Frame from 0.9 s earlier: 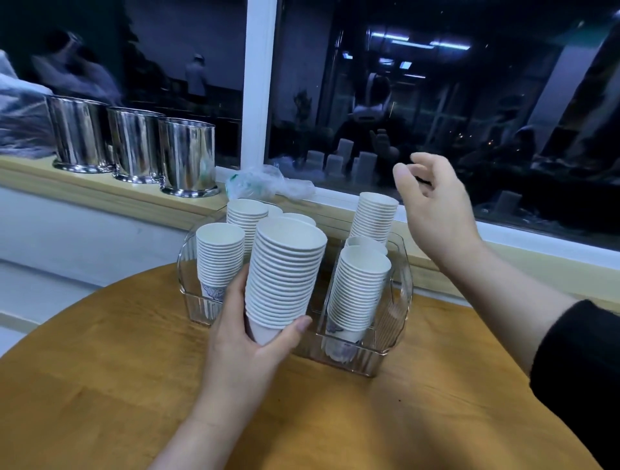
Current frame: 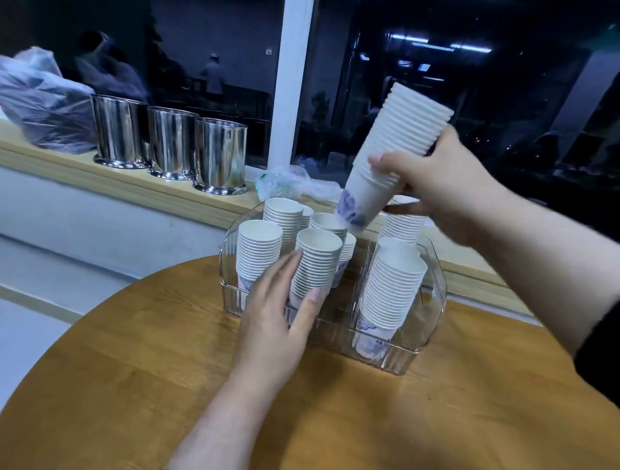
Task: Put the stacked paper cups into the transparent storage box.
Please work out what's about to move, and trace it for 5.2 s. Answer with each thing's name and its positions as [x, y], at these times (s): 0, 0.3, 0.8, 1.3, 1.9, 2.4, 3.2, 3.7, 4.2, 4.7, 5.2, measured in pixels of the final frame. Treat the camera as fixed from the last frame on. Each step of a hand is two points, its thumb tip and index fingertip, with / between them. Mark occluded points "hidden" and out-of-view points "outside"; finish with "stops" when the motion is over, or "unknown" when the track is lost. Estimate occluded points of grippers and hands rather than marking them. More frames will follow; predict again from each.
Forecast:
stack of white paper cups with blue print: [392, 157] [377, 157] [354, 190] [329, 203] [329, 202] [336, 194] [349, 219] stops
stack of white paper cups with blue print: hidden hidden hidden hidden hidden hidden hidden outside outside outside [530, 332]
left hand: [312, 288]/[296, 248] [315, 291]/[301, 249] [316, 291]/[306, 250] [315, 292]/[303, 248] [316, 285]/[307, 241] [316, 284]/[307, 241] [414, 341]/[412, 307] outside/[606, 390] outside outside/[615, 353] [487, 404]/[464, 329]
right hand: [370, 162]/[401, 135] [351, 150]/[386, 138] [331, 176]/[373, 174] [341, 188]/[364, 184] [303, 193]/[315, 160] [316, 176]/[335, 160] [497, 194]/[479, 211] outside outside outside [473, 361]/[500, 292]

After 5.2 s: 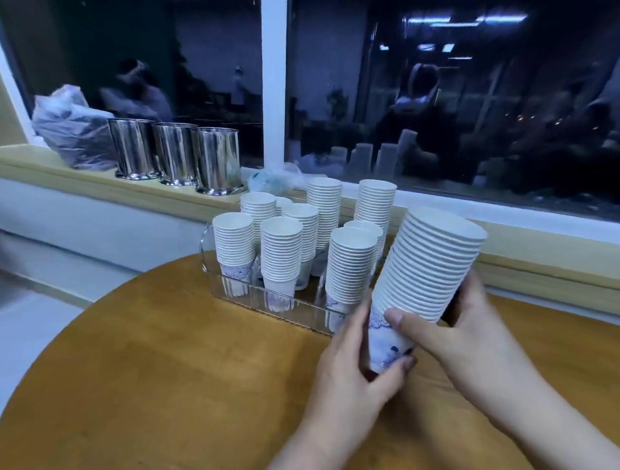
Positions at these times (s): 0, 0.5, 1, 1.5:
stack of white paper cups with blue print: [418, 286] [304, 158] [287, 140] [282, 158]
left hand: [411, 362]/[384, 292] [260, 276]/[242, 243] [229, 245]/[210, 214] [232, 247]/[223, 221]
right hand: [383, 318]/[420, 257] [266, 180]/[312, 139] [261, 139]/[298, 131] [260, 158]/[297, 148]

